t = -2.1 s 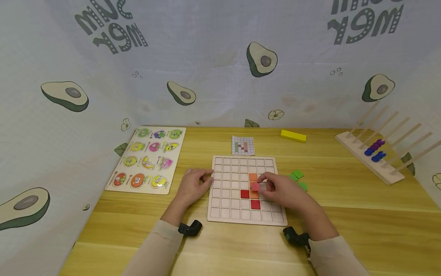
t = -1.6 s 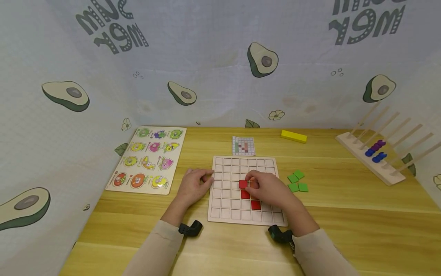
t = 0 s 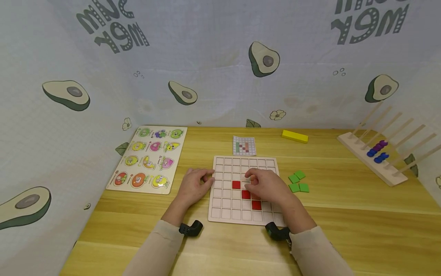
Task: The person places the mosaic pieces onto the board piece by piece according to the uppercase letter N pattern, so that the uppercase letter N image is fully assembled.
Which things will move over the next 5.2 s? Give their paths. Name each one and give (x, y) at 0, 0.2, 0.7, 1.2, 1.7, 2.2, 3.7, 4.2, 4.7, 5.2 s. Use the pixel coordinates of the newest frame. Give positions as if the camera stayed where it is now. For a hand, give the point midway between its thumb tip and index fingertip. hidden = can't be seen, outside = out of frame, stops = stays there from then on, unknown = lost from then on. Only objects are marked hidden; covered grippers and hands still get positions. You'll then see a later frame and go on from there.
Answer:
green square tile: (295, 188) (295, 188) (295, 188) (295, 188) (295, 190) (293, 190) (278, 185) (262, 183) (248, 181) (236, 177)
right hand: (254, 183) (261, 182) (283, 184) (301, 190) (305, 192) (304, 193) (289, 188) (273, 185) (259, 183) (247, 180)

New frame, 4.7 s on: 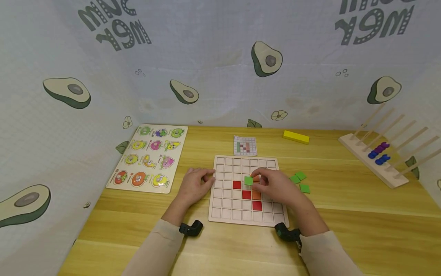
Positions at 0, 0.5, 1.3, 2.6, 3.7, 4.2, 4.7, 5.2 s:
green square tile: (249, 181) (237, 177) (228, 176) stops
right hand: (260, 184) (248, 180) (238, 177) (272, 180) (317, 189) (317, 191) (317, 192) (314, 192)

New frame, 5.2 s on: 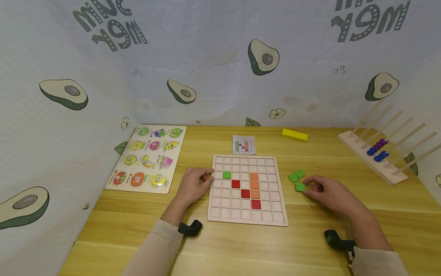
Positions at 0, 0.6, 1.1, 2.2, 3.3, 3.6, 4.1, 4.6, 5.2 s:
green square tile: (300, 187) (286, 183) (271, 184) (236, 184) (227, 183) stops
right hand: (312, 189) (299, 187) (283, 188) (247, 186) (236, 185) (236, 185) (249, 183) (264, 184) (279, 182)

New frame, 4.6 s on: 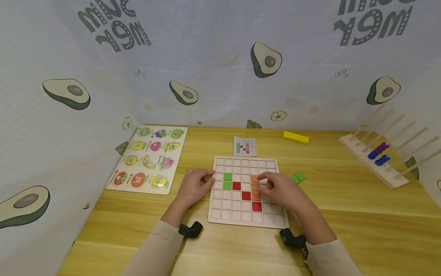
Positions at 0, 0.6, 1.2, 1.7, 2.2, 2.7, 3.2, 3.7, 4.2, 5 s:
green square tile: (296, 180) (295, 180) (294, 180) (294, 181) (293, 182) (293, 183) (292, 183) (288, 180) (274, 180) (252, 188)
right hand: (265, 186) (281, 185) (300, 182) (302, 183) (301, 184) (304, 185) (304, 186) (300, 182) (286, 184) (263, 193)

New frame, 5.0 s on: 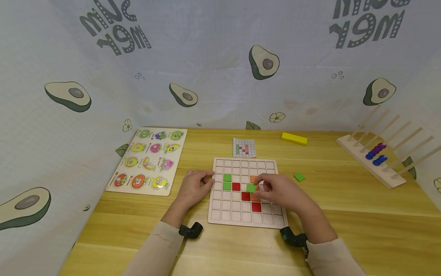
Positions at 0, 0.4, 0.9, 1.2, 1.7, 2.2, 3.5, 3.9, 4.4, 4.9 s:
green square tile: (251, 188) (237, 193) (227, 195) stops
right hand: (263, 193) (248, 198) (237, 198) (237, 198) (236, 198) (245, 195) (289, 179) (304, 176) (312, 179) (312, 180)

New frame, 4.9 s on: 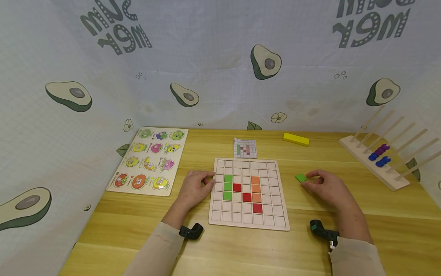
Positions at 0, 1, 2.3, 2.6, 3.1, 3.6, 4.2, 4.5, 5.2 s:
green square tile: (301, 178) (302, 177) (270, 178) (263, 181) (251, 187) (247, 190) (240, 195) (235, 198) (226, 205)
right hand: (314, 181) (314, 181) (283, 182) (275, 185) (262, 190) (259, 192) (250, 198) (247, 201) (237, 208)

